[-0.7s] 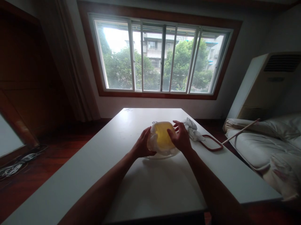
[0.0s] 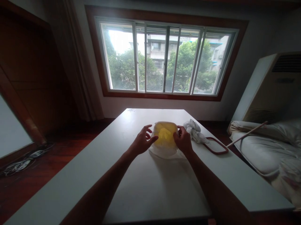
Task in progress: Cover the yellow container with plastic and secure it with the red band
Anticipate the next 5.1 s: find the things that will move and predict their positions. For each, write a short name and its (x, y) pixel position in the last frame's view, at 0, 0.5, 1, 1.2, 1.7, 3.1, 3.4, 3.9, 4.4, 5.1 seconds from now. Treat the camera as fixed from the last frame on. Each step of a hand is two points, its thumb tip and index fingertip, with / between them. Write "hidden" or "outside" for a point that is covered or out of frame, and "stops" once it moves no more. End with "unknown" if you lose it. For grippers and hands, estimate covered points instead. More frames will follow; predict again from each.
yellow container: (165, 137) (163, 137) (165, 134) (163, 134) (159, 132) (156, 127) (155, 125) (156, 125) (158, 127) (160, 133)
translucent white plastic bag: (165, 145) (164, 145) (167, 140) (166, 139) (159, 139) (162, 130) (162, 129) (163, 129) (163, 134) (165, 142)
left hand: (158, 140)/(153, 127) (153, 140)/(151, 142) (156, 138)/(153, 139) (155, 138)/(153, 140) (151, 136)/(150, 137) (150, 133)/(149, 133) (149, 131)/(148, 131) (148, 130)/(147, 131) (150, 132)/(150, 131) (152, 135)/(151, 134)
right hand: (175, 133)/(175, 128) (173, 130)/(176, 125) (157, 152)/(157, 146) (160, 151)/(158, 144) (164, 145)/(173, 125) (166, 141)/(170, 138) (163, 142)/(165, 145) (176, 137)/(175, 137) (178, 132)/(178, 132) (177, 131)/(174, 132)

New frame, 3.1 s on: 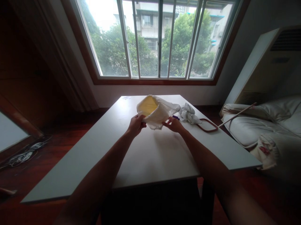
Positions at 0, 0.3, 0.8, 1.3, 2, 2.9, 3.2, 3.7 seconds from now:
yellow container: (151, 111) (150, 108) (151, 109) (153, 111) (155, 116) (158, 120) (157, 119) (153, 118)
translucent white plastic bag: (158, 114) (157, 112) (158, 112) (158, 117) (160, 124) (163, 128) (163, 130) (154, 125)
right hand: (162, 123)/(166, 121) (159, 125)/(161, 127) (171, 119)/(170, 119) (173, 115)/(173, 114) (172, 114)/(169, 115) unknown

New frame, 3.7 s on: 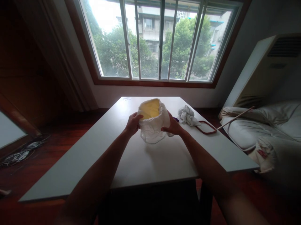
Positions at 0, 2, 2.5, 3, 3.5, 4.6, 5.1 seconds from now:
yellow container: (153, 119) (157, 123) (158, 123) stops
translucent white plastic bag: (154, 126) (157, 127) (158, 128) (159, 129) stops
right hand: (161, 130)/(164, 109) (162, 135)/(159, 123) (166, 137)/(164, 128) (166, 130)/(164, 117) (166, 134)/(164, 125) unknown

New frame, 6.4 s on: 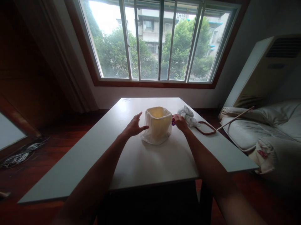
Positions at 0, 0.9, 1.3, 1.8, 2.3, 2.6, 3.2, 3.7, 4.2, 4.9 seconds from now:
red band: (206, 128) (206, 126) (200, 100) (158, 108) (156, 114) (157, 112) (155, 113) stops
left hand: (148, 128)/(142, 112) (157, 128)/(152, 115) (157, 128)/(152, 114) (157, 126)/(149, 110) (154, 122)/(149, 110) (153, 122)/(151, 113) (149, 119)/(149, 113) (149, 120)/(149, 114) (150, 120)/(149, 115) (143, 119)/(145, 116)
right hand: (173, 115)/(171, 119) (199, 125)/(202, 124) (195, 111)/(194, 105) (166, 115)/(161, 112) (170, 114)/(167, 110) (171, 113)/(168, 110) (168, 116)/(166, 113) (168, 117)/(167, 110) (169, 116)/(166, 112) (170, 115)/(168, 108)

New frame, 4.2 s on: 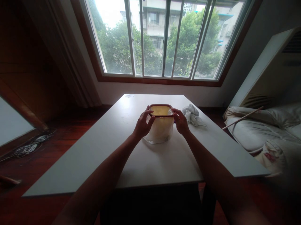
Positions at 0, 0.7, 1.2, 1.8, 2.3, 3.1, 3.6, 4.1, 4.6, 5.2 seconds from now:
red band: (161, 111) (161, 111) (160, 111) (167, 102) (162, 109) (162, 109) (162, 111) (161, 111) (162, 111) (162, 113)
left hand: (154, 118)/(154, 113) (147, 117)/(149, 113) (147, 114)/(147, 105) (151, 116)/(143, 102) (154, 118)/(150, 106) (151, 116)/(153, 108) (152, 116)/(153, 112) (153, 115)/(153, 108) (154, 117)/(154, 112) (155, 116)/(155, 116)
right hand: (174, 114)/(172, 110) (176, 113)/(174, 106) (176, 113)/(172, 111) (177, 112)/(177, 110) (172, 115)/(171, 114) (173, 114)/(172, 108) (175, 113)/(170, 111) (175, 113)/(171, 110) (174, 113)/(170, 111) (173, 114)/(169, 116)

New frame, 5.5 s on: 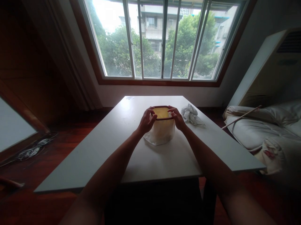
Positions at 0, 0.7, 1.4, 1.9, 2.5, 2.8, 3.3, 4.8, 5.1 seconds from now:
red band: (162, 112) (159, 113) (162, 109) (158, 111) (158, 113) (158, 113) (159, 112) (160, 110) (165, 107)
left hand: (156, 115)/(155, 115) (153, 118)/(150, 113) (155, 120)/(156, 112) (156, 117)/(156, 115) (157, 117)/(157, 120) (157, 116)/(157, 119) (157, 115)/(157, 118) (148, 114)/(151, 111) (156, 117)/(157, 112)
right hand: (172, 113)/(168, 113) (168, 118)/(169, 114) (167, 116)/(166, 111) (169, 117)/(167, 118) (168, 117)/(168, 117) (168, 118)/(168, 117) (168, 118)/(167, 113) (172, 116)/(171, 114) (166, 121)/(166, 119)

